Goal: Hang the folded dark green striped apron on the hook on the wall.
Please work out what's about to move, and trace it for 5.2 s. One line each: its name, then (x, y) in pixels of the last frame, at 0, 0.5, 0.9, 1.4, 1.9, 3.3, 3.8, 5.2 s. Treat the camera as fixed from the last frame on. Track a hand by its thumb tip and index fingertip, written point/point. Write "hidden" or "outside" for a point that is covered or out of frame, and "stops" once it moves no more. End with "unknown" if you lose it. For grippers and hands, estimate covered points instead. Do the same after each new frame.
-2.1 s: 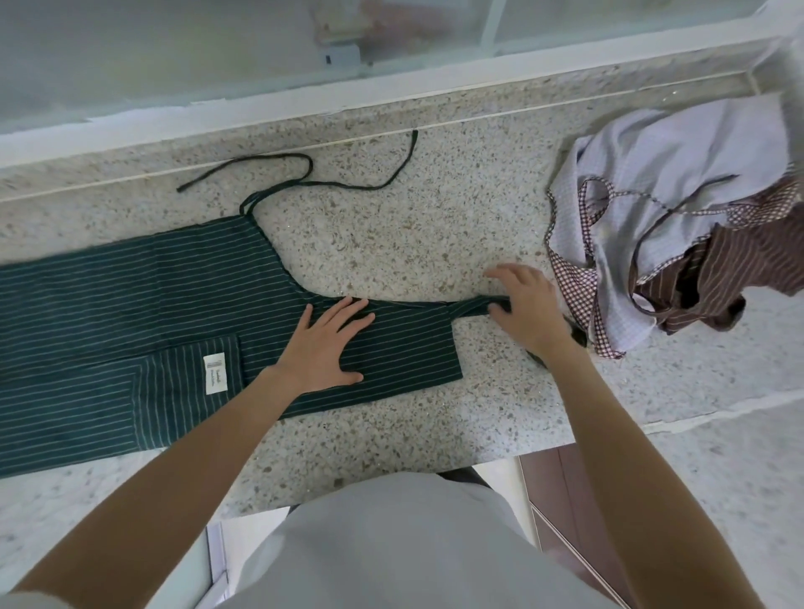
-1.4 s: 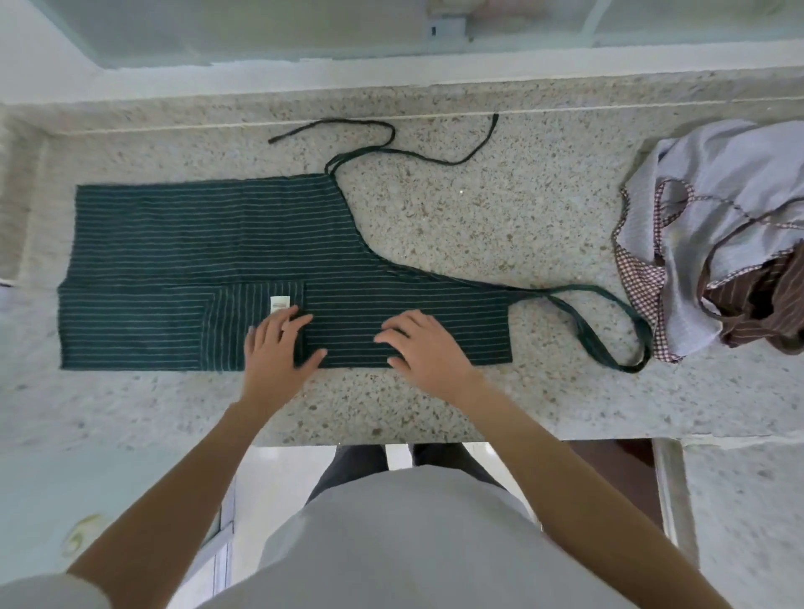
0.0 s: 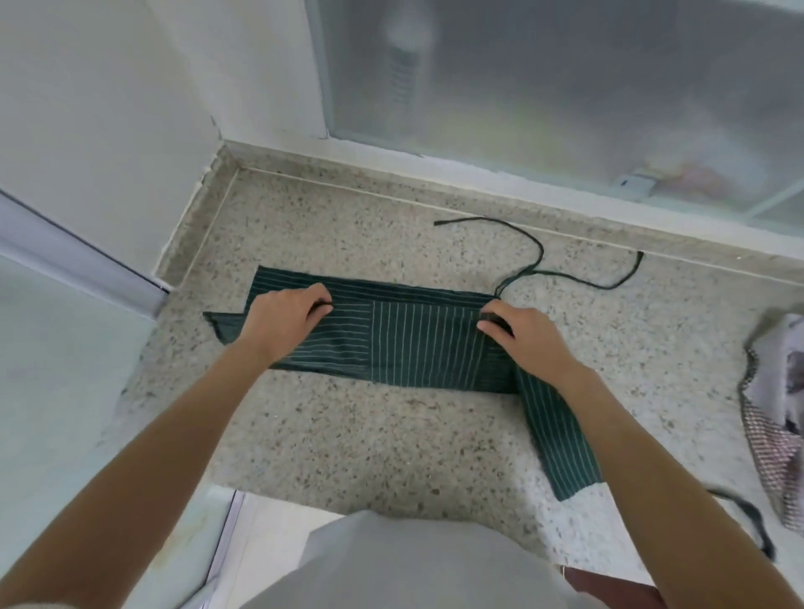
dark green striped apron: (421, 342) (419, 334) (415, 328) (422, 335) (436, 331) (451, 331) (463, 342) (542, 359)
left hand: (328, 301)/(322, 296) (345, 272)/(344, 272) (359, 275)/(367, 265) (484, 358)/(473, 311) (460, 363)/(459, 314) (305, 329)/(286, 302) (301, 331)/(273, 290) (465, 394)/(432, 337)
right hand: (481, 321)/(482, 316) (470, 296)/(477, 294) (469, 299)/(474, 286) (540, 442)/(563, 428) (654, 327)/(655, 331) (411, 356)/(411, 328) (443, 394)/(432, 367) (575, 357)/(594, 333)

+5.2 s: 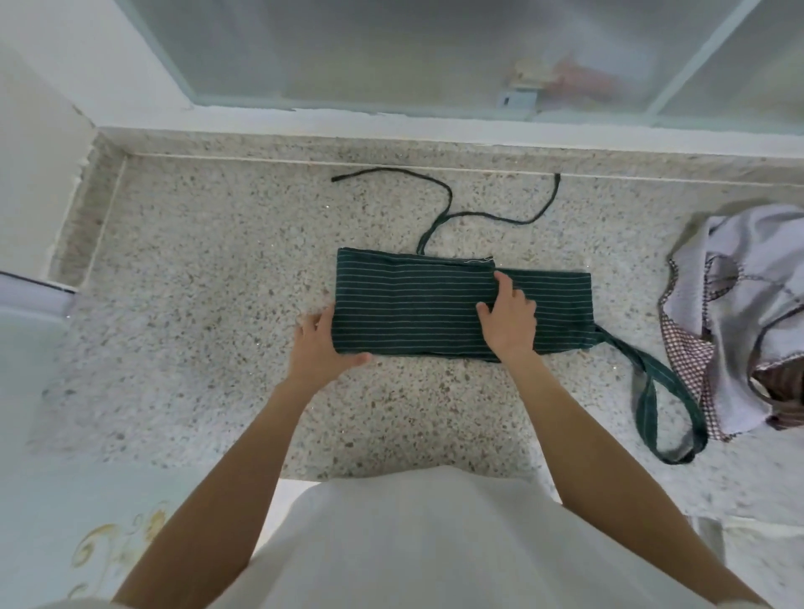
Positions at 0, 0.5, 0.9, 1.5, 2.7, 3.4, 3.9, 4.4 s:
dark green striped apron: (452, 308) (470, 305) (481, 315) (485, 315) (510, 307) (513, 309) (508, 309) (504, 289)
left hand: (370, 354)/(335, 302) (364, 346)/(386, 307) (373, 354)/(394, 321) (392, 286)/(404, 269) (473, 252)/(468, 249) (499, 319)/(501, 283) (479, 361)/(480, 302) (449, 276)/(448, 276)
right hand: (481, 301)/(501, 272) (565, 298)/(568, 266) (583, 333)/(590, 299) (465, 353)/(467, 338) (554, 344)/(558, 351) (557, 343)/(556, 322) (550, 339)/(541, 315) (552, 269)/(564, 272)

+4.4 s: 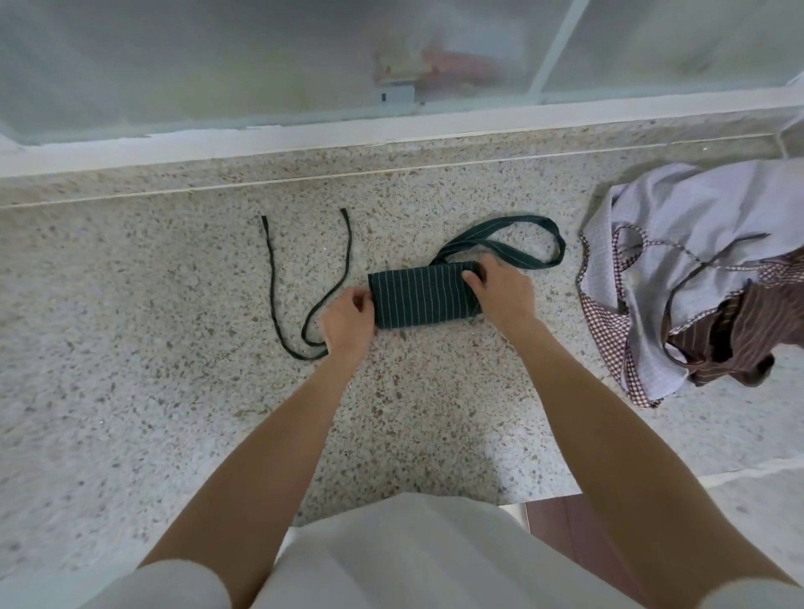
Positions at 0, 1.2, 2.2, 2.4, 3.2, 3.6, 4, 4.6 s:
dark green striped apron: (425, 295) (391, 343) (405, 370) (413, 340) (470, 353) (520, 346) (485, 449) (493, 351)
left hand: (364, 292)/(365, 292) (396, 370)/(373, 320) (397, 392)/(387, 356) (399, 347)/(383, 326) (417, 402)/(409, 370) (454, 417)/(445, 413) (459, 395)/(464, 382) (433, 391)/(454, 388)
right hand: (468, 267)/(483, 267) (406, 355)/(401, 330) (416, 388)/(417, 352) (411, 361)/(431, 324) (482, 367)/(492, 347) (518, 360)/(556, 335) (494, 459)/(487, 414) (504, 365)/(505, 333)

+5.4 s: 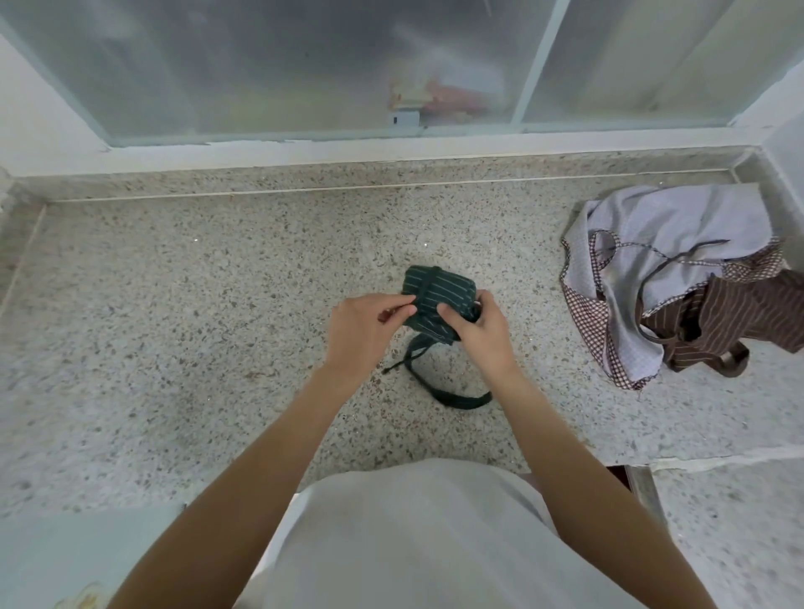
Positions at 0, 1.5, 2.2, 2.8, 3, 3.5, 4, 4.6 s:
dark green striped apron: (438, 303) (436, 284) (452, 284) (442, 304) (439, 307) (427, 312) (416, 311) (419, 311)
left hand: (413, 307)/(412, 294) (421, 304)/(409, 301) (403, 271)/(397, 275) (400, 295)/(405, 292) (415, 301)/(413, 292) (404, 300)/(408, 289) (391, 291)/(394, 290) (376, 308)/(377, 308)
right hand: (440, 304)/(454, 296) (429, 270)/(424, 268) (420, 276)/(412, 269) (415, 295)/(411, 296) (419, 300)/(413, 291) (419, 294)/(412, 292) (407, 298)/(399, 291) (432, 304)/(434, 302)

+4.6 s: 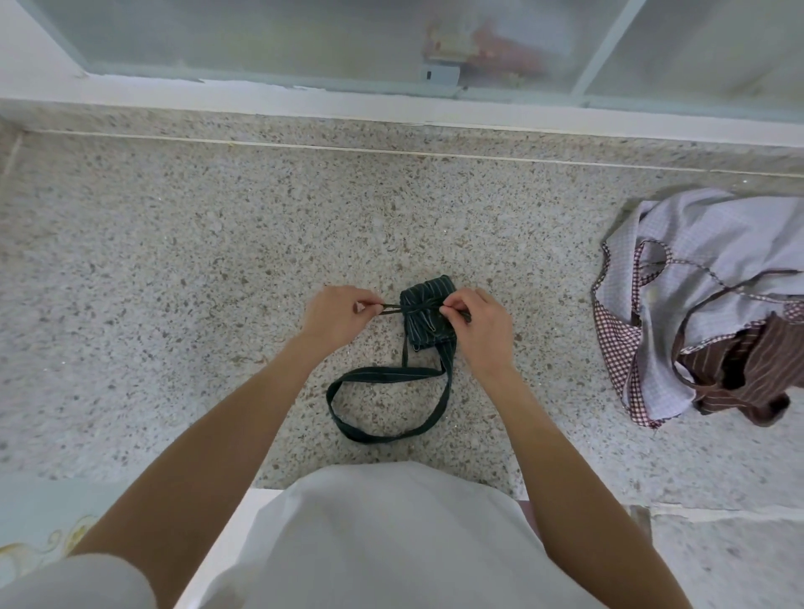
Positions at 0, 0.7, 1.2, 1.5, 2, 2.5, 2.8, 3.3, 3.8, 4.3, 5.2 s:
dark green striped apron: (428, 313) (434, 315) (432, 327) (421, 345) outside outside outside hidden hidden hidden outside
left hand: (380, 302)/(382, 301) (405, 366)/(408, 358) (428, 406)/(464, 388) (463, 387)/(483, 388) outside unknown
right hand: (444, 308)/(447, 305) (449, 354)/(450, 342) (446, 429)/(456, 426) (523, 508)/(533, 497) outside unknown

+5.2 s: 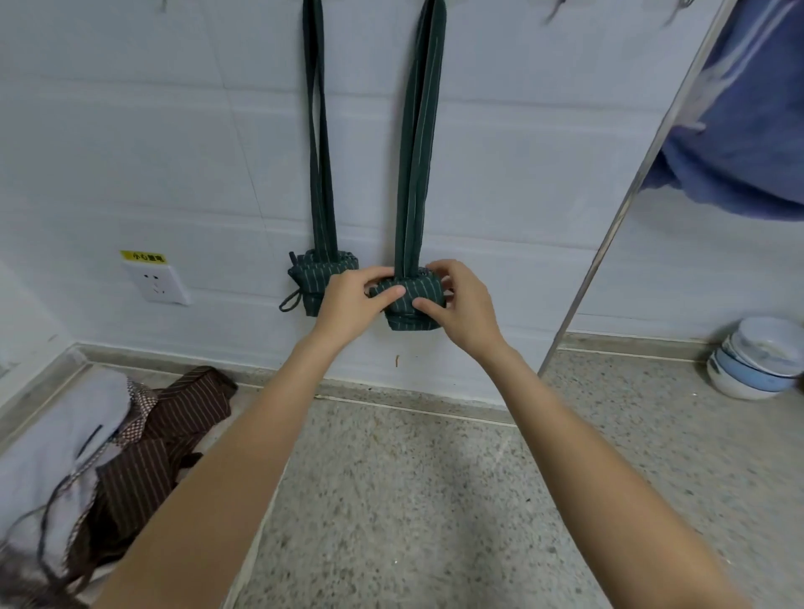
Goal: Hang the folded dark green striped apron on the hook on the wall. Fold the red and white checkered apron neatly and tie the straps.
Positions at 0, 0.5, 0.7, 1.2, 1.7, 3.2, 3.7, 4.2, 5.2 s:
red and white checkered apron: (60, 458) (60, 458) (60, 458) (60, 458) (73, 511) outside outside outside outside
left hand: (402, 286)/(393, 266) (412, 279)/(398, 252) (397, 298)/(389, 276) outside outside outside outside unknown
right hand: (415, 298)/(428, 271) (425, 298)/(441, 263) (431, 319)/(430, 299) (270, 566)/(255, 557) (64, 537)/(61, 498) outside outside outside unknown

